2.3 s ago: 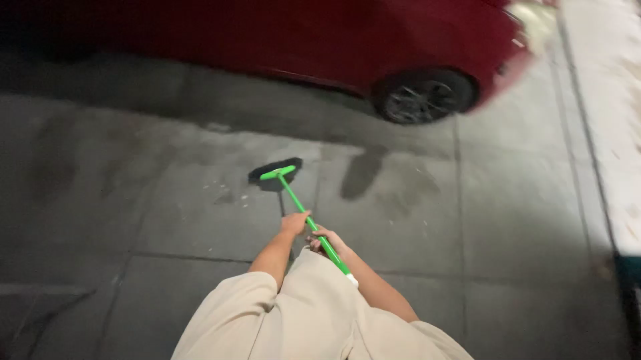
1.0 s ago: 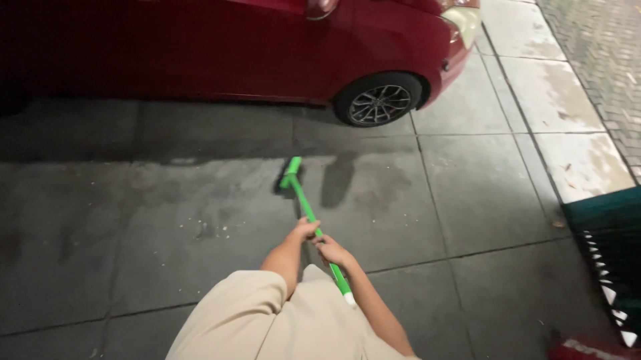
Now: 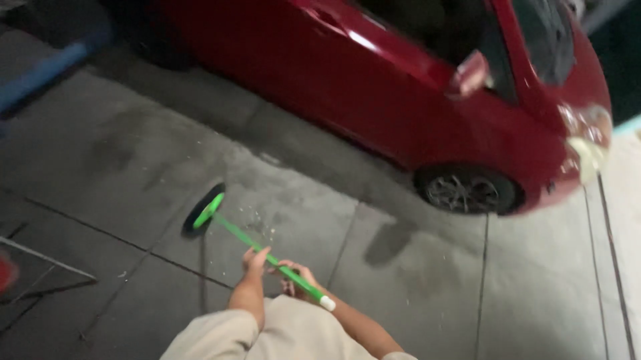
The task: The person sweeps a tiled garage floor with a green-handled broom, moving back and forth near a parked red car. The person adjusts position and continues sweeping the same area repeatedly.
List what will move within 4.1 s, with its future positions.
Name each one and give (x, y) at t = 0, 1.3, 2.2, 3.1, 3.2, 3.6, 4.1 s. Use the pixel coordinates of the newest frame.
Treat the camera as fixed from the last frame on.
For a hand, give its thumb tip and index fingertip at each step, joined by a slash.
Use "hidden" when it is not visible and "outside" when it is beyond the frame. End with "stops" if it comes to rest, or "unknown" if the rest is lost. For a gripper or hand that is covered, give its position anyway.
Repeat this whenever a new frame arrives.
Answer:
green broom with black bristles: (250, 243) (397, 275) (242, 246) (382, 265) (407, 274) (385, 256) (257, 248)
left hand: (270, 244)/(264, 248) (394, 299)/(407, 279) (250, 241)/(251, 244) (397, 277)/(392, 275) (417, 285)/(415, 278) (394, 259)/(394, 254) (280, 257)/(274, 244)
right hand: (288, 265)/(279, 263) (384, 300)/(383, 296) (269, 277)/(261, 274) (384, 300)/(378, 294) (406, 292)/(407, 313) (372, 287)/(373, 283) (285, 272)/(275, 268)

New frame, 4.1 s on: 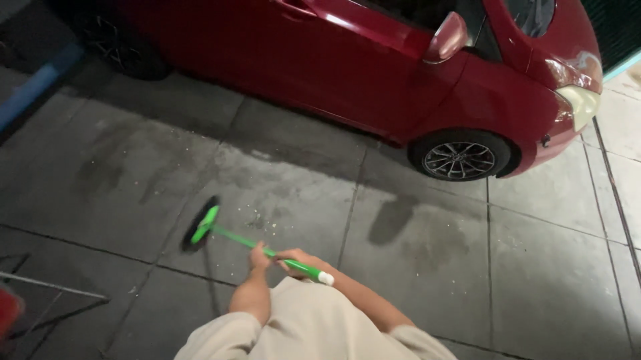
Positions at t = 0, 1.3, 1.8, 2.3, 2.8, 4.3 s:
green broom with black bristles: (250, 244) (402, 255) (358, 252) (441, 225) (533, 258) (620, 288)
left hand: (277, 250)/(269, 238) (409, 267)/(407, 265) (362, 249)/(362, 256) (448, 236)/(449, 245) (544, 269)/(537, 273) (606, 296)/(609, 300)
right hand: (279, 263)/(269, 261) (408, 290)/(403, 292) (394, 281)/(386, 281) (469, 258)/(460, 256) (502, 284)/(504, 283) (627, 308)/(623, 307)

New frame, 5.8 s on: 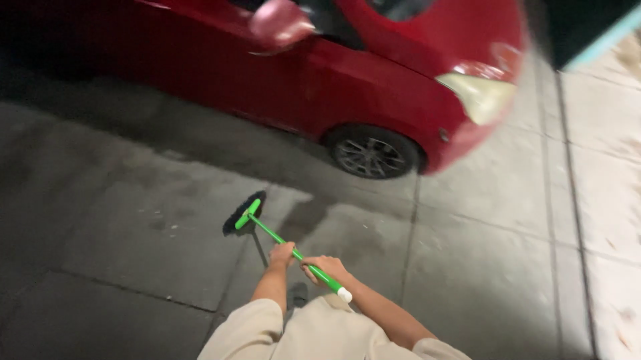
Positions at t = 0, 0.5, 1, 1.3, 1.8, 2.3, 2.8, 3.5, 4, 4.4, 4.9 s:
green broom with black bristles: (279, 240) (410, 267) (462, 305) (382, 272) (267, 286) (310, 262) (433, 285) (335, 256) (312, 256) (381, 281) (413, 298)
left hand: (296, 252)/(296, 253) (417, 277)/(412, 281) (454, 321)/(458, 322) (394, 280)/(385, 287) (287, 298)/(285, 288) (328, 279)/(328, 266) (443, 295)/(443, 289) (345, 255)/(346, 251) (322, 251)/(325, 252) (393, 301)/(396, 284) (428, 310)/(415, 315)
right hand: (303, 269)/(302, 270) (421, 313)/(417, 303) (463, 341)/(457, 341) (403, 319)/(397, 319) (297, 317)/(294, 318) (344, 294)/(338, 294) (419, 314)/(415, 309) (349, 304)/(345, 302) (331, 297)/(328, 297) (397, 326)/(391, 316) (401, 333)/(403, 330)

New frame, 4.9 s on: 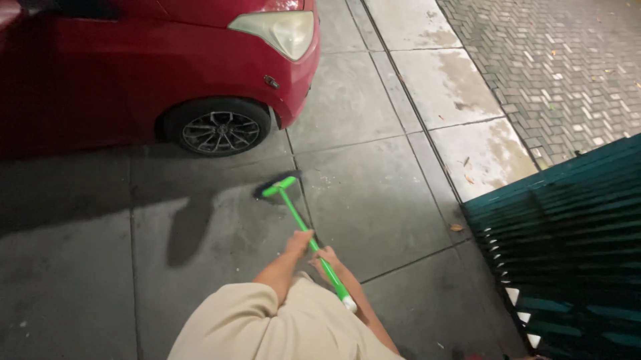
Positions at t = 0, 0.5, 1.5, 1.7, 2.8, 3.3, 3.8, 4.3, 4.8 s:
green broom with black bristles: (303, 227) (195, 279) (289, 242) (339, 229) (308, 202) (385, 172) (348, 166) (360, 171) (422, 148)
left hand: (316, 230)/(311, 239) (226, 278)/(227, 279) (297, 247)/(297, 250) (347, 233)/(343, 238) (312, 209)/(312, 213) (388, 185)/(385, 191) (359, 178)/(358, 183) (359, 184)/(358, 183) (415, 164)/(411, 173)
right hand: (307, 260)/(308, 257) (243, 294)/(240, 296) (323, 269)/(315, 263) (362, 265)/(359, 264) (350, 205)/(341, 204) (401, 198)/(396, 198) (386, 187)/(382, 183) (403, 173)/(401, 180) (457, 161)/(463, 164)

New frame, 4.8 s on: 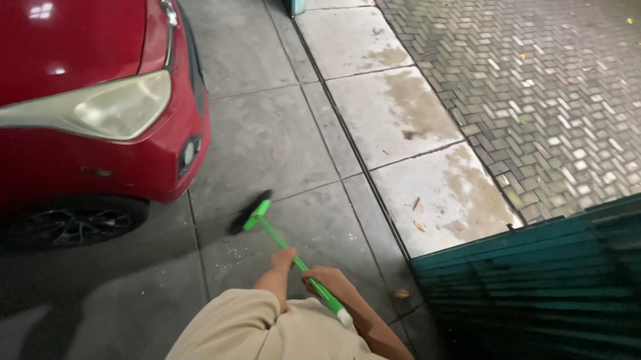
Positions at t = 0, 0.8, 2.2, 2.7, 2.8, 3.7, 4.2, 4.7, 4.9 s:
green broom with black bristles: (283, 245) (289, 234) outside (270, 274) (280, 267) outside (235, 301) (328, 280) (304, 279)
left hand: (295, 254)/(293, 265) (297, 236)/(293, 248) (169, 356)/(166, 351) (285, 280)/(284, 271) (290, 275)/(291, 266) (174, 351)/(176, 351) (259, 298)/(257, 293) (327, 289)/(337, 281) (309, 288)/(318, 279)
right hand: (303, 279)/(309, 285) (296, 277)/(291, 276) outside (286, 311)/(281, 311) (294, 309)/(291, 310) outside (264, 338)/(259, 343) (333, 342)/(317, 315) (307, 318)/(306, 314)

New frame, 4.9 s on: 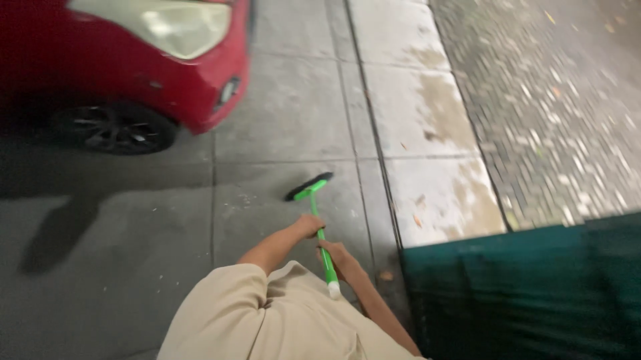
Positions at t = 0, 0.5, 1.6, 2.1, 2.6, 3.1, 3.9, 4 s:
green broom with black bristles: (317, 222) (174, 256) outside outside outside outside outside outside
left hand: (319, 233)/(328, 227) (195, 255)/(198, 249) (37, 293)/(38, 300) outside outside outside outside outside
right hand: (315, 253)/(315, 249) (212, 270)/(212, 275) (23, 295)/(27, 297) outside outside outside outside outside

